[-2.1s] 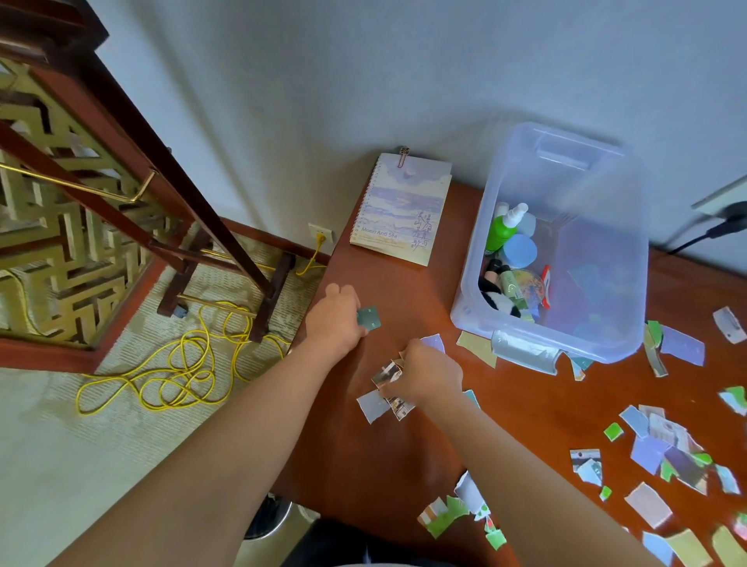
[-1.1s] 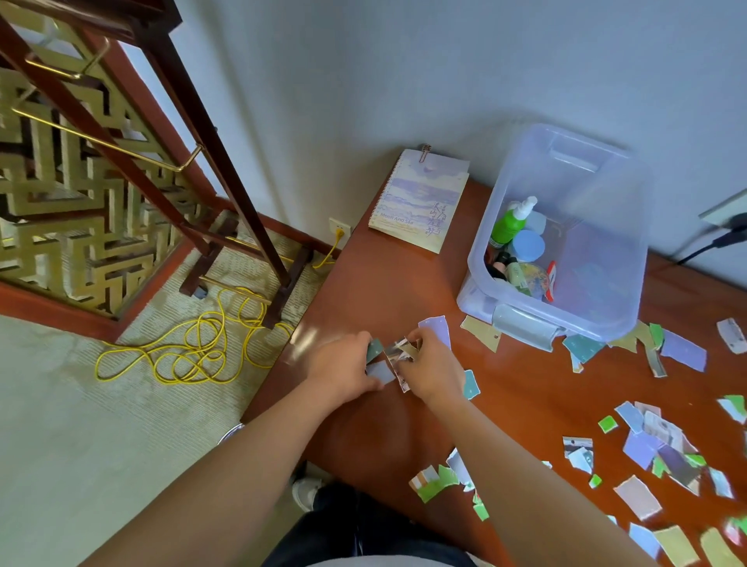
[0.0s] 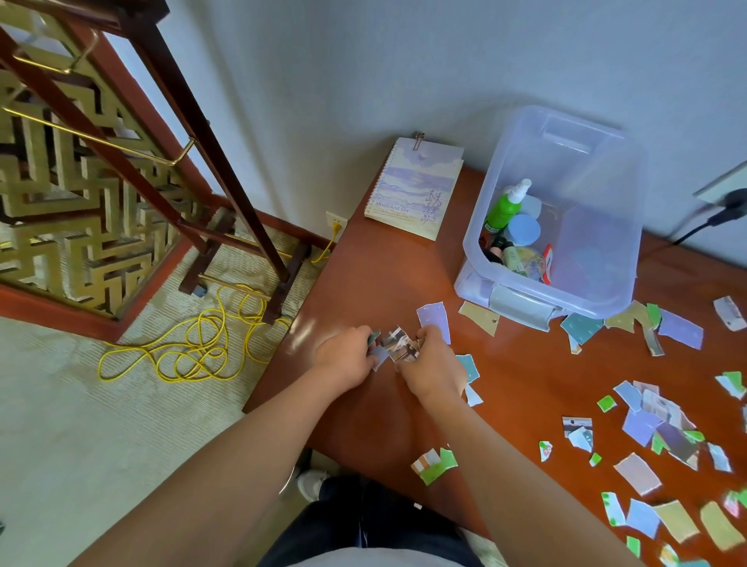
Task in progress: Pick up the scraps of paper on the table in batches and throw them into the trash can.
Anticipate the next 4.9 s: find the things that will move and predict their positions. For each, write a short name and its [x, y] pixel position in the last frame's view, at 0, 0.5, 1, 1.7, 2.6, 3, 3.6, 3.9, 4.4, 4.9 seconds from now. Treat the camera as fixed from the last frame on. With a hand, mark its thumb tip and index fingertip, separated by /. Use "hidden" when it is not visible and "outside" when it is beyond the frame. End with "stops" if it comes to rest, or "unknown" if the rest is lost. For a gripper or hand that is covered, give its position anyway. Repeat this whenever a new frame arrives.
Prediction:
bunch of printed paper scraps: [400, 345] [394, 347] [307, 332] [241, 438] [274, 450] [274, 450] [274, 450] hidden hidden hidden
pale grey paper scrap: [381, 355] [377, 346] [261, 332] [197, 450] hidden hidden hidden hidden hidden hidden
left hand: [375, 352]/[367, 345] [374, 347]/[370, 338] [260, 333]/[263, 330] [199, 455]/[203, 453] [230, 459]/[236, 451] [204, 464]/[209, 461] [178, 406]/[185, 396] [284, 357]/[296, 350] [438, 355]/[448, 350] [449, 340]/[442, 321]
right hand: [403, 356]/[416, 344] [392, 357]/[400, 359] [280, 344]/[279, 330] [226, 456]/[210, 450] [255, 440]/[252, 441] [230, 444]/[235, 448] [205, 401]/[196, 399] [330, 370]/[318, 357] [491, 369]/[484, 352] [492, 355]/[477, 319]

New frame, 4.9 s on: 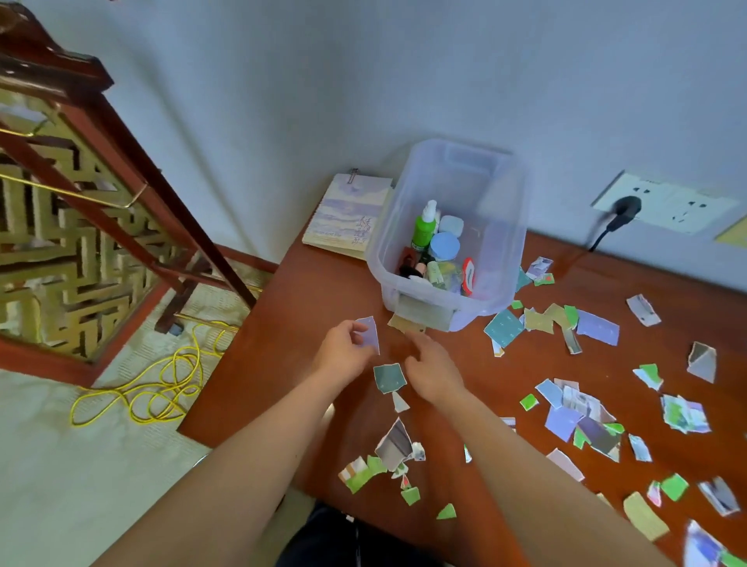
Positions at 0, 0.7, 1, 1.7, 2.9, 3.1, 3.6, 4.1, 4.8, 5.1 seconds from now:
tan tapered paper scrap: [405, 324] [402, 345] [401, 352] [400, 351] [424, 366] [430, 373] hidden hidden hidden hidden
teal dotted paper scrap: [390, 376] [390, 376] [390, 376] [390, 376] [393, 381] [393, 381] [376, 369] hidden hidden hidden
grey printed paper scrap: [393, 444] [393, 444] [393, 444] [393, 444] [393, 444] [393, 444] [393, 444] [393, 444] [400, 439] [393, 406]
left hand: [371, 348]/[366, 332] [377, 351]/[357, 314] [375, 350]/[359, 322] [372, 334]/[377, 332] [392, 373]/[396, 357] [391, 372]/[396, 357] [373, 347]/[374, 364] [361, 383]/[359, 387] [397, 439]/[388, 424] [394, 422]/[386, 423]
right hand: [410, 360]/[399, 328] [404, 357]/[411, 329] [406, 361]/[414, 337] [410, 359]/[410, 339] [417, 363]/[423, 357] [417, 378]/[427, 359] [401, 390]/[408, 390] [401, 400]/[405, 398] [430, 414]/[426, 426] [429, 419]/[424, 421]

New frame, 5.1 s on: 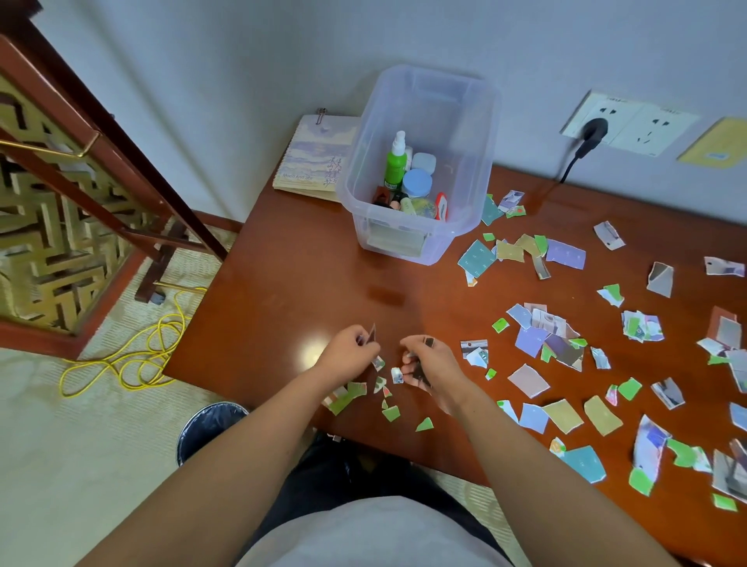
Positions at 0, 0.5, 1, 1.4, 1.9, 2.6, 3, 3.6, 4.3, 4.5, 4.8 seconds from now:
left hand: [373, 349]/[365, 349] [352, 367]/[368, 365] [358, 391]/[348, 372] [353, 361]/[347, 368] [336, 377]/[332, 381] [341, 405]/[337, 377] [341, 404]/[339, 377] [344, 404]/[343, 378] [339, 369]/[340, 362] [365, 367]/[374, 357] [378, 396]/[387, 373]
right hand: [406, 344]/[401, 345] [399, 375]/[405, 367] [395, 368]/[399, 372] [402, 373]/[399, 369] [376, 356]/[382, 347] [382, 360]/[375, 359] [382, 358]/[373, 359] [382, 357]/[372, 360] [393, 351]/[393, 350] [402, 361]/[400, 361] [390, 399]/[397, 391]

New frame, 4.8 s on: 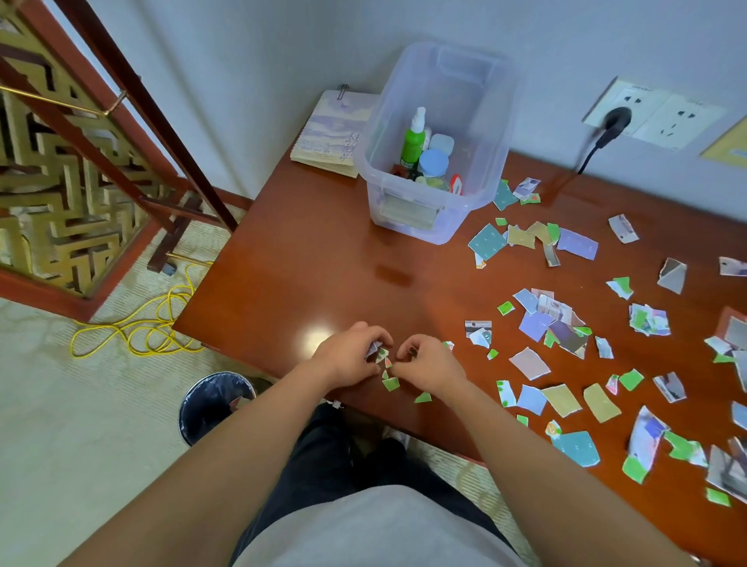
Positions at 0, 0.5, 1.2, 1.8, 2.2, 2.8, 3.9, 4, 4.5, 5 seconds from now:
long green paper scrap: hidden hidden hidden [327, 326] [168, 358] [132, 411] hidden hidden hidden hidden
small green square scrap: [391, 383] hidden hidden [349, 310] [178, 335] [140, 401] hidden hidden hidden hidden
left hand: [379, 366]/[389, 345] [376, 365]/[377, 352] [378, 354]/[368, 352] [330, 297]/[338, 292] [169, 318]/[182, 327] [133, 386]/[144, 392] [186, 407]/[192, 403] [178, 402]/[185, 399] [125, 356]/[130, 355] [243, 303]/[248, 306]
right hand: [391, 369]/[398, 362] [384, 369]/[385, 357] [388, 368]/[395, 372] [352, 301]/[363, 316] [180, 324]/[189, 343] [143, 395]/[143, 402] [213, 397]/[210, 394] [203, 398]/[200, 393] [155, 365]/[151, 357] [268, 320]/[263, 309]

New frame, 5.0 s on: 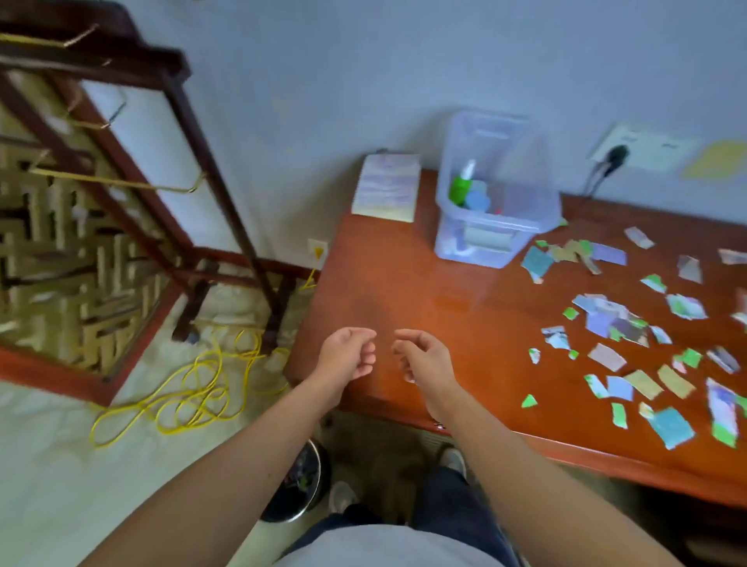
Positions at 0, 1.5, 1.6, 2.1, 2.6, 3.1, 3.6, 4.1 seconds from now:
green triangular scrap: [529, 401] [543, 373] [548, 361] hidden hidden hidden hidden hidden
left hand: [372, 333]/[374, 336] [544, 379]/[541, 373] [549, 371]/[550, 363] [552, 346]/[545, 341] [545, 352]/[536, 342] [555, 332]/[554, 330] [564, 345]/[552, 327] [572, 332]/[570, 327]
right hand: [398, 344]/[393, 335] [566, 383]/[564, 378] [572, 371]/[573, 367] [578, 349]/[577, 343] [579, 348]/[575, 347] [578, 347]/[574, 345] [592, 343]/[591, 339] [616, 331]/[611, 336]

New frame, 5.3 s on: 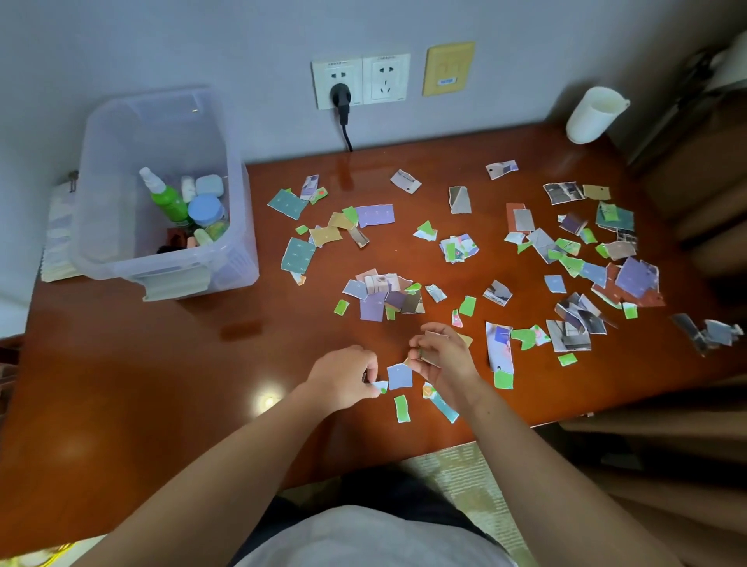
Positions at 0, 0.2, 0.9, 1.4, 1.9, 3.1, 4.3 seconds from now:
yellowish tan paper scrap: [465, 340] [465, 340] [465, 340] [448, 338] [446, 344] hidden hidden
large teal paper scrap: [444, 406] [444, 406] [444, 406] [444, 406] [444, 406] [451, 394] [429, 352]
left hand: [378, 383]/[371, 377] [381, 360]/[371, 364] [404, 373]/[397, 352] [407, 364]/[399, 346] [419, 349]/[411, 354] [432, 389]/[427, 372] [387, 328]/[393, 332]
right hand: [417, 343]/[416, 328] [431, 338]/[425, 327] [423, 355]/[429, 359] [447, 332]/[455, 323] [444, 335]/[457, 335] [438, 396]/[469, 369] [422, 343]/[422, 334]

